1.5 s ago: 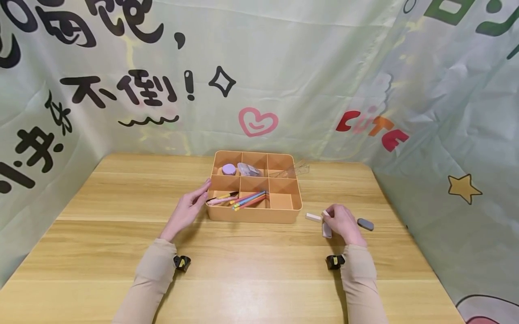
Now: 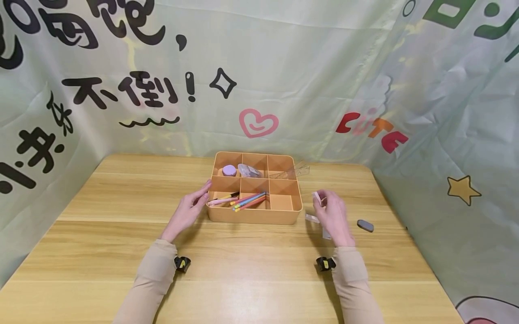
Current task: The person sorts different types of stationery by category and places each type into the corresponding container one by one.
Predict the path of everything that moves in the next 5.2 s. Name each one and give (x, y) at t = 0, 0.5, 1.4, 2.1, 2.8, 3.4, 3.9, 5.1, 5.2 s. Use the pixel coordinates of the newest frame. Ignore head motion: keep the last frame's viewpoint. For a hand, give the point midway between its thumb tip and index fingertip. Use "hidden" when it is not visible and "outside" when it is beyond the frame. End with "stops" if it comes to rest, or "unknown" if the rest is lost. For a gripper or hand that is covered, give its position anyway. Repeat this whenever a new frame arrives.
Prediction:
small white eraser: (317, 197) (292, 191) hidden (283, 202) stops
pink eraser: (346, 235) (346, 235) (346, 235) hidden hidden (345, 233) (342, 222) (283, 198) (282, 199)
right hand: (320, 197) (296, 191) (285, 194) (335, 203) (346, 227) (346, 234) (344, 224) (283, 197) (282, 199)

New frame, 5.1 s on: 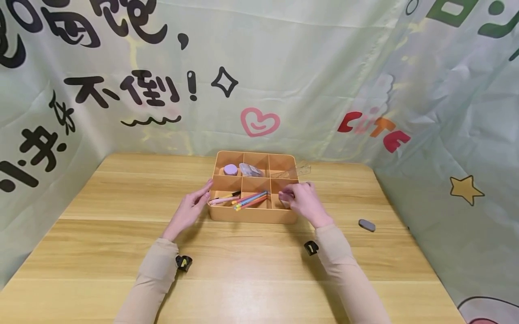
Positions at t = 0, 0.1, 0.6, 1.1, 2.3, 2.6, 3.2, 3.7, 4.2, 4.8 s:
dark gray eraser: (367, 225) (367, 225) (367, 225) (367, 225) (366, 224) (365, 224) (363, 219) (347, 198) (310, 190) (288, 192)
right hand: (285, 196) (283, 198) (288, 199) (315, 191) (371, 223) (371, 225) (368, 218) (351, 196) (313, 189) (290, 192)

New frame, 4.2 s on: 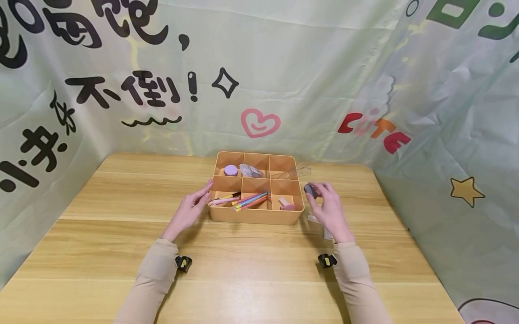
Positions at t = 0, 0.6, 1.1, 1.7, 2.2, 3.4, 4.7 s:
dark gray eraser: (311, 191) (288, 193) (285, 200) stops
long thin white eraser: (312, 219) (312, 219) (312, 219) (312, 219) (315, 217) (291, 191) hidden
right hand: (313, 190) (290, 193) (298, 190) (320, 217) (321, 219) (297, 193) (326, 229)

